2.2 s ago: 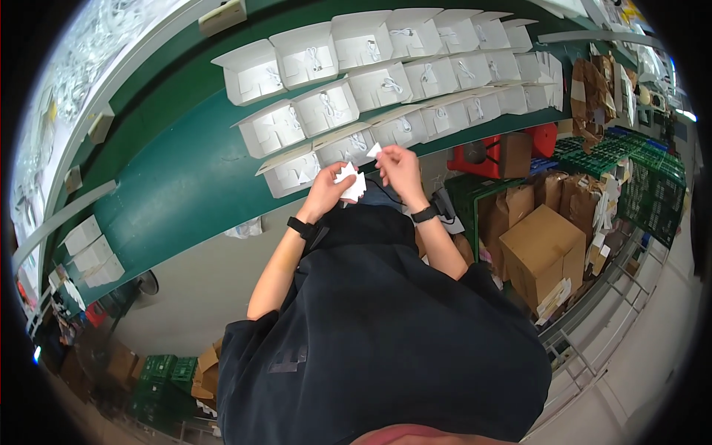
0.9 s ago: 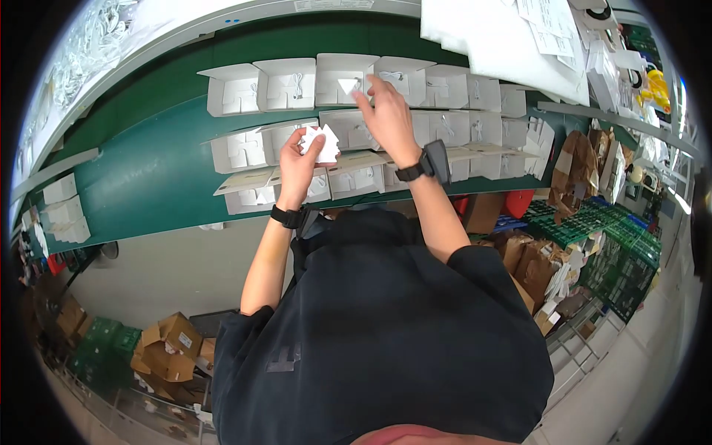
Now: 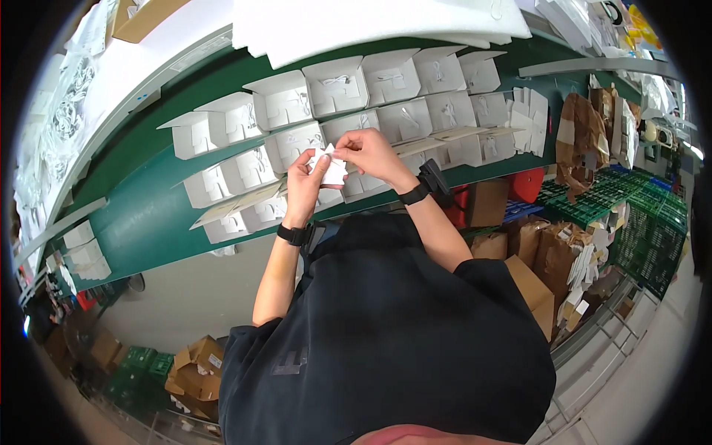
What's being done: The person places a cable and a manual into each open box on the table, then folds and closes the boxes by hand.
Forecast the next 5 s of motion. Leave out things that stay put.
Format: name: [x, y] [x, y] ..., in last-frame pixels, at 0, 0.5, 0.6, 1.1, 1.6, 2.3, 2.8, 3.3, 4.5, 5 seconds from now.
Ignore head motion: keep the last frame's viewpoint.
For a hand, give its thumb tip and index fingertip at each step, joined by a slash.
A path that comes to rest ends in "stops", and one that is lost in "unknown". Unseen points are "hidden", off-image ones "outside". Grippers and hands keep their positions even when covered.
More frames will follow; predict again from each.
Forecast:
bunch of small white packets: [329, 167] [337, 178] [340, 182] [344, 200] [371, 201] [372, 201] [395, 197] [390, 169] [401, 127] [401, 137]
small white packet: hidden hidden hidden hidden [383, 187] [417, 168] hidden hidden hidden hidden
small white packet: hidden hidden hidden hidden hidden hidden hidden hidden [420, 114] [461, 76]
left hand: [329, 154]/[331, 153] [337, 165]/[340, 164] [342, 170]/[343, 168] [349, 192]/[352, 189] [378, 194]/[379, 194] [370, 193]/[376, 190] [395, 191]/[399, 187] [392, 163]/[392, 157] [405, 122]/[404, 118] [403, 130]/[405, 125]
right hand: [334, 155]/[340, 156] [347, 170]/[350, 171] [351, 175]/[353, 176] [376, 189]/[380, 184] [391, 187]/[390, 192] [419, 171]/[423, 174] [404, 192]/[403, 190] [407, 160]/[404, 157] [418, 120]/[416, 115] [462, 77]/[464, 74]

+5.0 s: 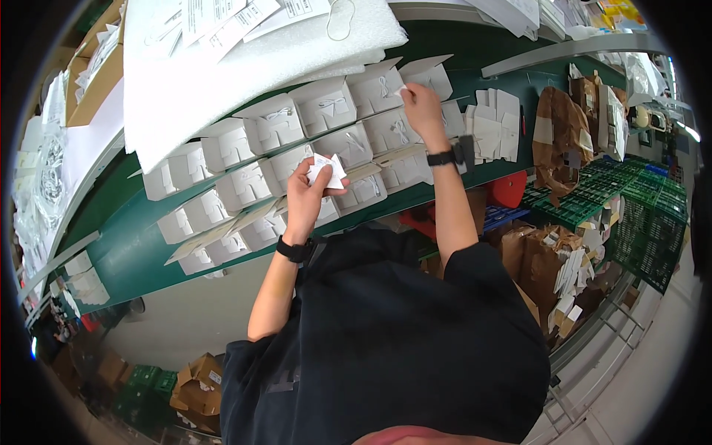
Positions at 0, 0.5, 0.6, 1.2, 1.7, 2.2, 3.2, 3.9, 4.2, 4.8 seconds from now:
bunch of small white packets: [327, 171] [359, 191] [361, 192] [382, 216] [381, 209] [390, 203] [386, 187] [349, 191] [187, 209] hidden
small white packet: hidden [370, 186] [385, 183] hidden hidden hidden hidden hidden hidden hidden
small white packet: hidden hidden hidden [389, 205] [389, 201] [440, 170] hidden hidden hidden hidden
left hand: [328, 165]/[332, 158] [361, 182]/[367, 181] [365, 185]/[369, 184] [393, 215]/[390, 211] [387, 207]/[382, 204] [396, 199]/[396, 199] [394, 181]/[397, 181] [356, 187]/[361, 185] [182, 197]/[192, 182] [104, 27]/[90, 25]
right hand: [401, 92]/[405, 88] [373, 184]/[373, 179] [391, 182]/[389, 180] [396, 207]/[396, 207] [396, 200]/[395, 204] [443, 172]/[439, 169] [420, 161]/[418, 166] [446, 80]/[454, 71] [438, 116]/[439, 103] [451, 150]/[452, 133]

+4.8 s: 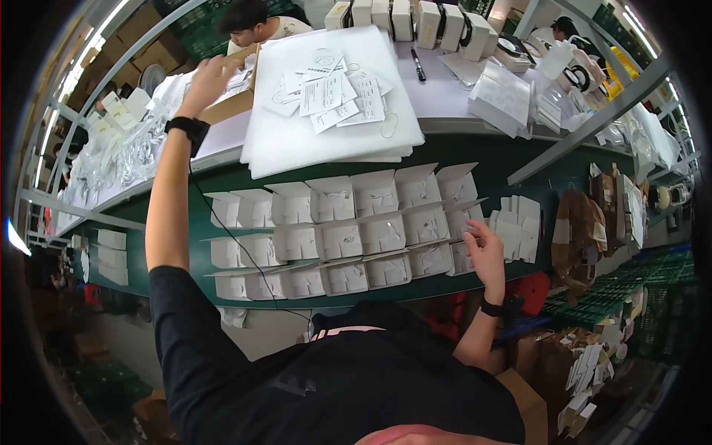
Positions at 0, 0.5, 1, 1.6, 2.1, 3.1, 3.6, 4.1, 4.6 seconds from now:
stack of paper manuals: [334, 96] [345, 83] [322, 51] [279, 293] [216, 284] [179, 257] [187, 259] [191, 277] [199, 292]
paper manual: hidden hidden hidden hidden hidden [220, 263] [227, 213] stops
left hand: [237, 67]/[224, 57] [364, 120]/[369, 72] [311, 56]/[318, 8] [271, 302]/[270, 278] [208, 282]/[225, 266] [181, 258]/[187, 244] [187, 258]/[191, 245] [188, 275]/[196, 264] [199, 295]/[204, 282]
right hand: [465, 236]/[467, 223] [427, 232]/[425, 218] [428, 236]/[424, 224] [277, 295]/[279, 256] [240, 282]/[248, 265] [197, 253]/[201, 255] [213, 218]/[220, 215] [214, 266]/[220, 254] [216, 300]/[221, 300]

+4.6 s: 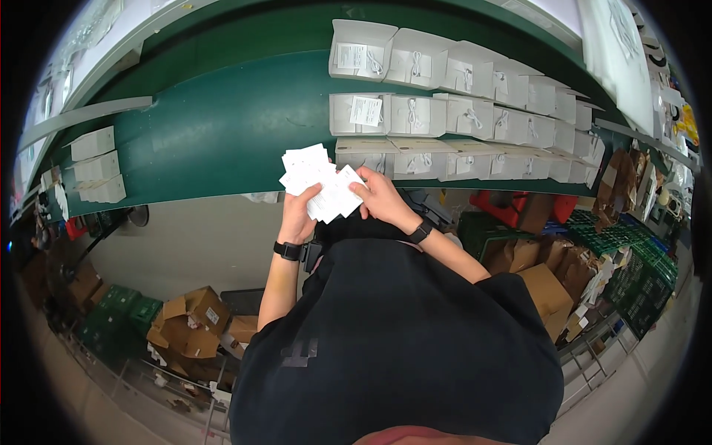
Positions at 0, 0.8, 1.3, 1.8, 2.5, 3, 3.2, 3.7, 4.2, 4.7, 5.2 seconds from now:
stack of paper manuals: [315, 180] [352, 164] [375, 165] [373, 173] [352, 160] [367, 144] [366, 137] [367, 129] [410, 124] [446, 140] [451, 147]
paper manual: [346, 189] [375, 187] [388, 187] hidden hidden hidden hidden hidden hidden hidden [373, 161]
paper manual: hidden hidden hidden hidden [426, 170] [420, 110] stops
paper manual: hidden hidden hidden hidden hidden [382, 148] [391, 142] [405, 61] stops
left hand: [319, 185]/[318, 162] [361, 173]/[364, 153] [380, 174]/[383, 156] [380, 180]/[382, 159] [358, 167]/[356, 146] [376, 156]/[374, 133] [374, 146]/[371, 124] [373, 132]/[369, 114] [415, 118]/[418, 105] [452, 144]/[441, 125] [461, 155]/[445, 131]
right hand: [350, 189]/[350, 186] [389, 197]/[387, 200] [408, 192]/[407, 184] [410, 182]/[405, 180] [440, 175]/[444, 178] [409, 140]/[413, 146] [403, 138]/[407, 142] [417, 104]/[425, 102] [486, 93]/[494, 87] [479, 140]/[477, 137] [489, 132]/[487, 136]

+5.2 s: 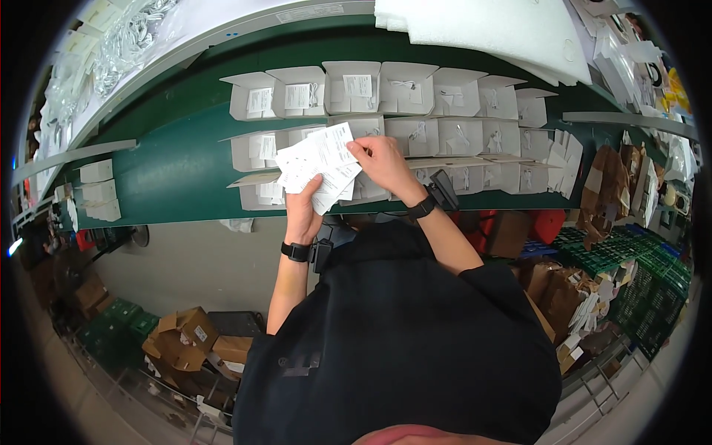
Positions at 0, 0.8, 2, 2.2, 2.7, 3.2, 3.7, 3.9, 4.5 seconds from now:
stack of paper manuals: [314, 170] [311, 215] [345, 169] [351, 170] [349, 142] [338, 144] [346, 157] [374, 161] [414, 177]
paper manual: [334, 146] [356, 135] stops
paper manual: hidden hidden hidden hidden [379, 148] [399, 91] stops
paper manual: hidden hidden hidden hidden [389, 140] [412, 80] [463, 86] [460, 102] [460, 102]
left hand: [319, 176]/[312, 156] [314, 217]/[307, 202] [344, 168]/[345, 149] [349, 169]/[351, 150] [350, 144]/[349, 128] [334, 143]/[336, 128] [344, 163]/[347, 144] [376, 172]/[371, 149] [419, 182]/[406, 160]
right hand: [349, 147]/[357, 152] [372, 198]/[379, 197] [423, 159]/[424, 163] [397, 169]/[404, 166] [407, 133]/[406, 138] [430, 80]/[430, 91] [478, 91]/[479, 99] [431, 141]/[431, 139] [480, 147]/[480, 153]

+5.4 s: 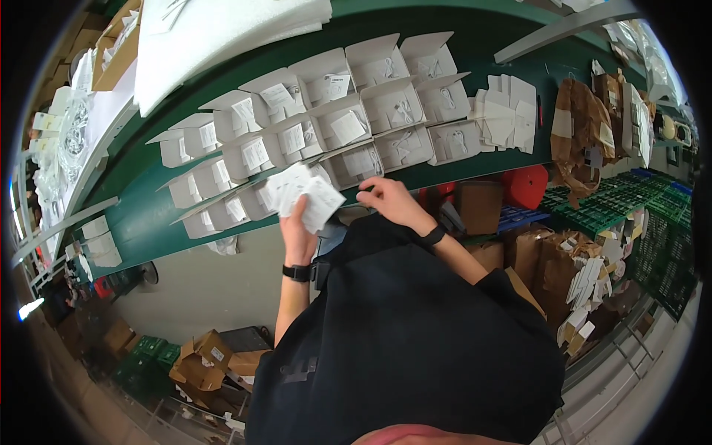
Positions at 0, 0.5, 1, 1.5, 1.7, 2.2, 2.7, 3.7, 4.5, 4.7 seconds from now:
stack of paper manuals: [304, 195] [330, 179] [318, 175] [324, 161] [317, 157] [295, 152] [318, 149] [336, 148] [356, 160] [354, 165]
paper manual: hidden hidden [362, 182] [392, 110] stops
paper manual: hidden hidden hidden [345, 171] [340, 166] [340, 151] [374, 72] stops
paper manual: hidden hidden hidden hidden hidden hidden hidden [357, 149] [452, 104] [450, 99]
left hand: [302, 198]/[295, 182] [335, 181]/[337, 162] [320, 177]/[320, 159] [331, 164]/[328, 145] [315, 158]/[324, 140] [289, 151]/[296, 134] [314, 148]/[318, 132] [345, 151]/[342, 132] [357, 160]/[362, 145] [356, 164]/[364, 148]
right hand: [366, 188]/[373, 188] [412, 166]/[410, 171] [378, 178]/[379, 175] [349, 178]/[353, 169] [351, 173]/[353, 168] [355, 155]/[358, 156] [353, 147]/[360, 140] [368, 149]/[369, 145] [461, 108]/[469, 126] [458, 120]/[466, 137]

